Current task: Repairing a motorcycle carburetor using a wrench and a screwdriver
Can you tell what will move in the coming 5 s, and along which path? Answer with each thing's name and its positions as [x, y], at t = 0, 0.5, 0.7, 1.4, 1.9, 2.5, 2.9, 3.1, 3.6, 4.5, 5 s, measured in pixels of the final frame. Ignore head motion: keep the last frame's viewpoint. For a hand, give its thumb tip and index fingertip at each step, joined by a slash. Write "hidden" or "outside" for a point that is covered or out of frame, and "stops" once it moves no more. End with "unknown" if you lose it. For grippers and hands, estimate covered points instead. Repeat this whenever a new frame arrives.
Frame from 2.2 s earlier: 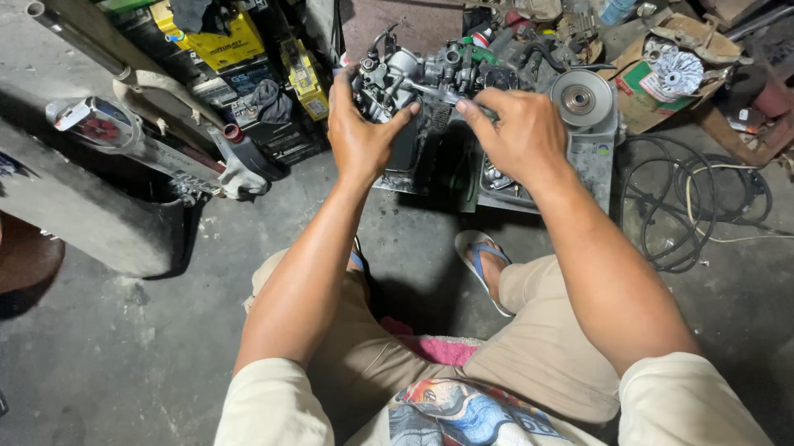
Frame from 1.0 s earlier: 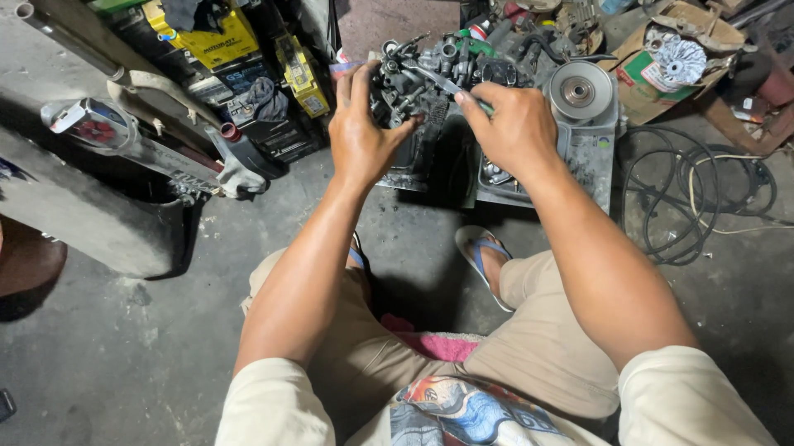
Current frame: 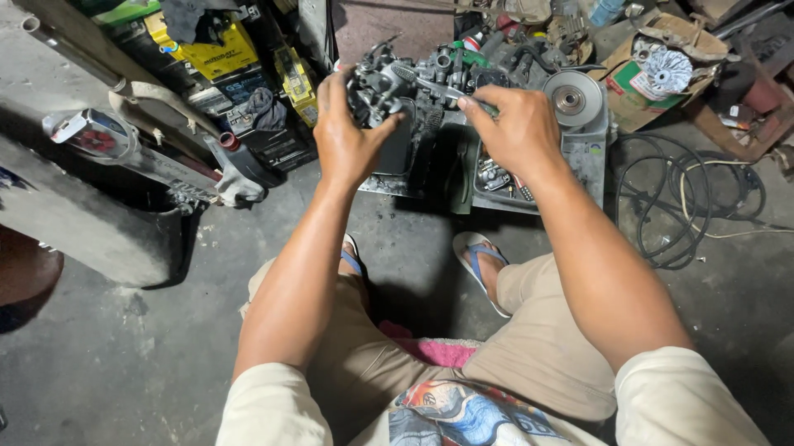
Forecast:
silver metal carburetor: [377, 87] [374, 83] [383, 87] [369, 78] [370, 81] [378, 89] [395, 91] [397, 96] [414, 95] [375, 89] [373, 90]
green-handled toothbrush: [449, 93] [447, 94] [445, 91] [443, 90] [442, 92] [447, 94] [460, 61] [435, 60] [465, 51] [450, 122] hidden
left hand: [400, 117]/[351, 68] [396, 107]/[340, 64] [406, 112]/[354, 70] [393, 97]/[341, 74] [357, 81]/[365, 87] [355, 84]/[376, 94] [363, 85]/[387, 96] [365, 83]/[398, 103] [427, 154]/[385, 59] [384, 138]/[340, 64] [381, 135]/[339, 66]
right hand: [468, 104]/[479, 95] [465, 105]/[477, 100] [463, 103]/[472, 99] [460, 104]/[470, 101] [457, 105]/[466, 104] [463, 103]/[467, 102] [444, 99]/[448, 88] [434, 99]/[433, 98] [450, 86]/[448, 85] [454, 129]/[459, 129] [447, 154]/[452, 156]

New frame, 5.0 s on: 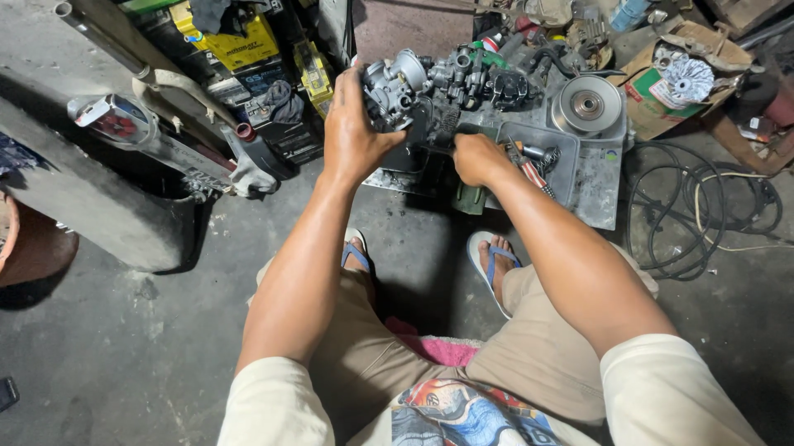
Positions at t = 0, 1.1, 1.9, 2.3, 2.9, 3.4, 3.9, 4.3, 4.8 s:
silver metal carburetor: [392, 89] [374, 85] [381, 80] [384, 83] [398, 94] [406, 100] [410, 100] [420, 109] [420, 112]
green-handled toothbrush: hidden [448, 103] [443, 100] [446, 97] [472, 103] [456, 106] [445, 109] [452, 111] [460, 111]
left hand: [398, 134]/[360, 64] [393, 121]/[338, 70] [394, 124]/[347, 60] [396, 127]/[351, 60] [402, 143]/[375, 64] [406, 143]/[382, 64] [408, 142]/[384, 66] [412, 154]/[405, 75] [410, 148]/[405, 76]
right hand: [461, 155]/[466, 157] [459, 113]/[476, 125] [463, 116]/[479, 139] [468, 112]/[486, 141] [495, 112]/[502, 118] [478, 116]/[488, 111] [464, 119]/[474, 116] [469, 120]/[478, 122] [479, 121]/[486, 119]

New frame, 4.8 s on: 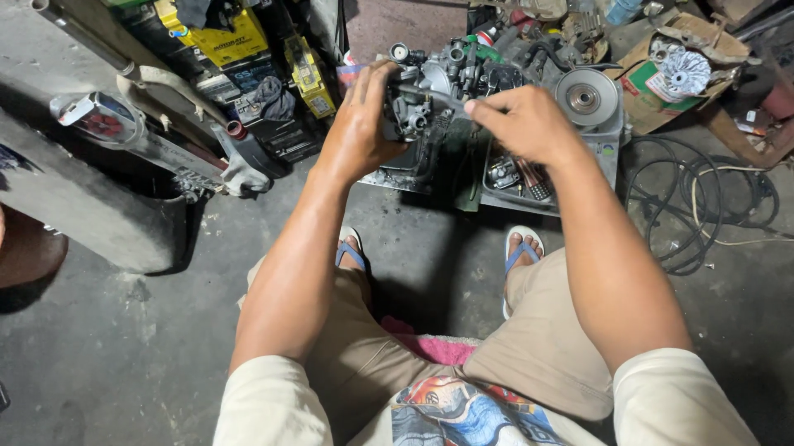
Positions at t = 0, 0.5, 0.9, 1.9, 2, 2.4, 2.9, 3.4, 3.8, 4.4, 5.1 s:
silver metal carburetor: [412, 103] [405, 103] [407, 104] [398, 100] [402, 101] [406, 103] [378, 82] [380, 81] [373, 79] [375, 82] [386, 76]
green-handled toothbrush: [453, 102] [458, 98] [455, 104] [452, 103] [448, 103] [452, 104] [419, 105] [409, 105] [409, 108] [411, 115] [414, 109]
left hand: [403, 140]/[396, 66] [397, 145]/[385, 62] [400, 145]/[392, 69] [396, 144]/[375, 63] [398, 146]/[380, 64] [400, 147]/[386, 68] [386, 130]/[346, 56] [390, 124]/[345, 57] [386, 121]/[342, 54] [386, 125]/[348, 52] [389, 118]/[360, 48]
right hand: [473, 112]/[480, 110] [478, 107]/[493, 103] [475, 111]/[491, 106] [475, 112]/[484, 113] [470, 113]/[477, 113] [473, 112]/[486, 108] [439, 122]/[448, 129] [424, 123]/[428, 124] [428, 128]/[440, 139] [428, 133]/[434, 140] [426, 134]/[448, 154]

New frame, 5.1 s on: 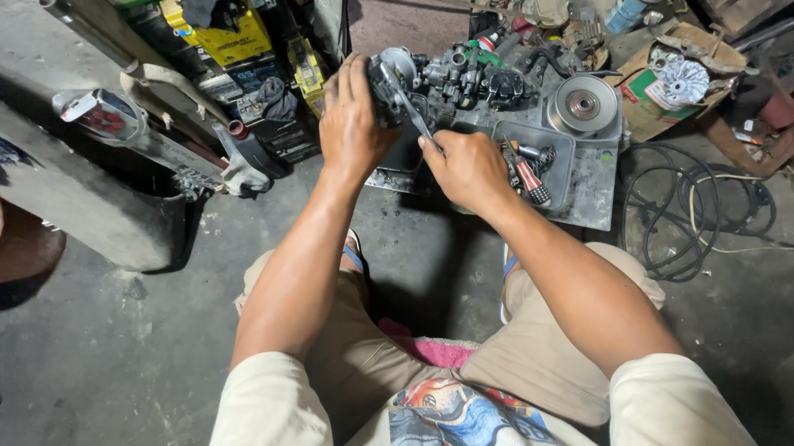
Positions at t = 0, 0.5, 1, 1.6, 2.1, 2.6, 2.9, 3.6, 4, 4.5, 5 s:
silver metal carburetor: [387, 84] [384, 83] [380, 82] [389, 88] [389, 90] [393, 97] [396, 97] [402, 103] stops
green-handled toothbrush: [414, 116] [406, 124] [443, 82] [458, 91] [468, 98] [450, 83] [444, 84] [448, 90] [446, 95] [451, 93] [457, 90]
left hand: [389, 125]/[361, 57] [390, 114]/[359, 55] [394, 124]/[348, 54] [398, 131]/[362, 58] [396, 137]/[363, 63] [393, 138]/[369, 70] [397, 141]/[367, 67] [401, 148]/[376, 71] stops
right hand: [426, 141]/[447, 161] [411, 153]/[423, 183] [444, 111]/[454, 128] [449, 168]/[460, 166] [490, 104]/[486, 100] [460, 77]/[498, 83] [457, 81]/[494, 83] [458, 88]/[492, 98] [459, 94]/[489, 98] [465, 94]/[490, 101] [474, 89]/[502, 96]

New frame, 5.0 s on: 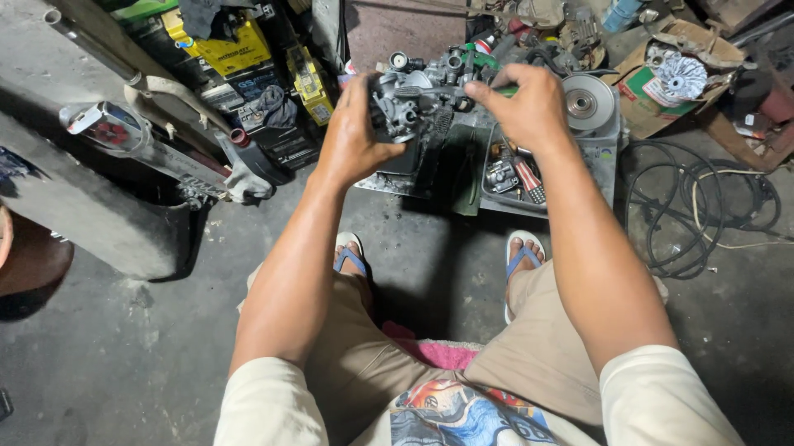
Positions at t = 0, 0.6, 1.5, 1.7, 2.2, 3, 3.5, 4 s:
silver metal carburetor: [399, 104] [385, 94] [378, 90] [378, 90] [380, 94] [408, 116] [418, 120] [411, 114]
green-handled toothbrush: [454, 90] [453, 83] [450, 84] [447, 81] [456, 84] [476, 95] [465, 98] [457, 94]
left hand: [399, 150]/[375, 74] [398, 131]/[353, 67] [396, 127]/[345, 70] [395, 127]/[349, 65] [393, 136]/[353, 67] [401, 163]/[397, 80] [408, 170]/[407, 87] [403, 162]/[395, 81]
right hand: [471, 89]/[500, 96] [467, 79]/[499, 94] [462, 87]/[491, 95] [458, 83]/[487, 95] [473, 85]/[497, 96] [497, 95]/[522, 90] [483, 98]/[512, 92] [473, 97]/[500, 91]

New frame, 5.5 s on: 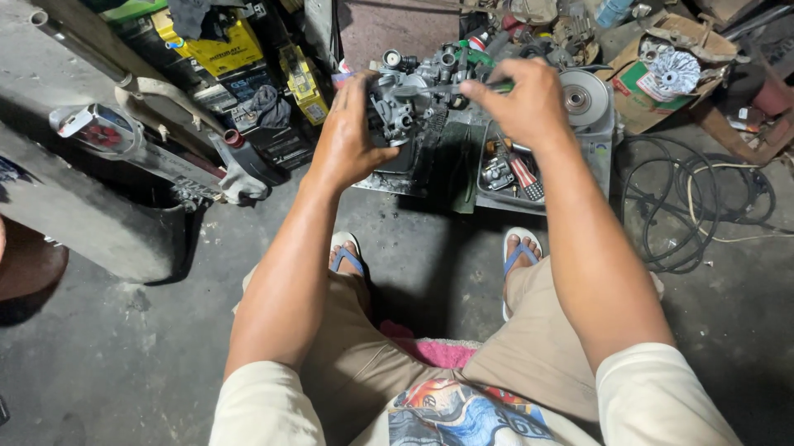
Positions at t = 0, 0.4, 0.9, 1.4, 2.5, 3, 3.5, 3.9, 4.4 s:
silver metal carburetor: [397, 107] [394, 105] [382, 98] [375, 95] [374, 95] [366, 90] [404, 106] [424, 108] [402, 81]
green-handled toothbrush: [450, 89] [453, 89] [458, 82] [455, 90] [449, 80] [445, 82] [458, 68] [453, 52] [462, 40]
left hand: [395, 154]/[378, 75] [395, 152]/[373, 71] [389, 147]/[358, 67] [382, 142]/[348, 65] [388, 133]/[351, 67] [381, 129]/[339, 64] [395, 146]/[386, 73] [405, 159]/[408, 84] [385, 102]/[366, 79]
right hand: [465, 90]/[498, 85] [471, 90]/[499, 89] [474, 82]/[506, 81] [474, 92]/[508, 89] [461, 84]/[497, 89] [460, 86]/[498, 93] [473, 72]/[501, 78] [449, 83]/[452, 95] [443, 68]/[445, 78]

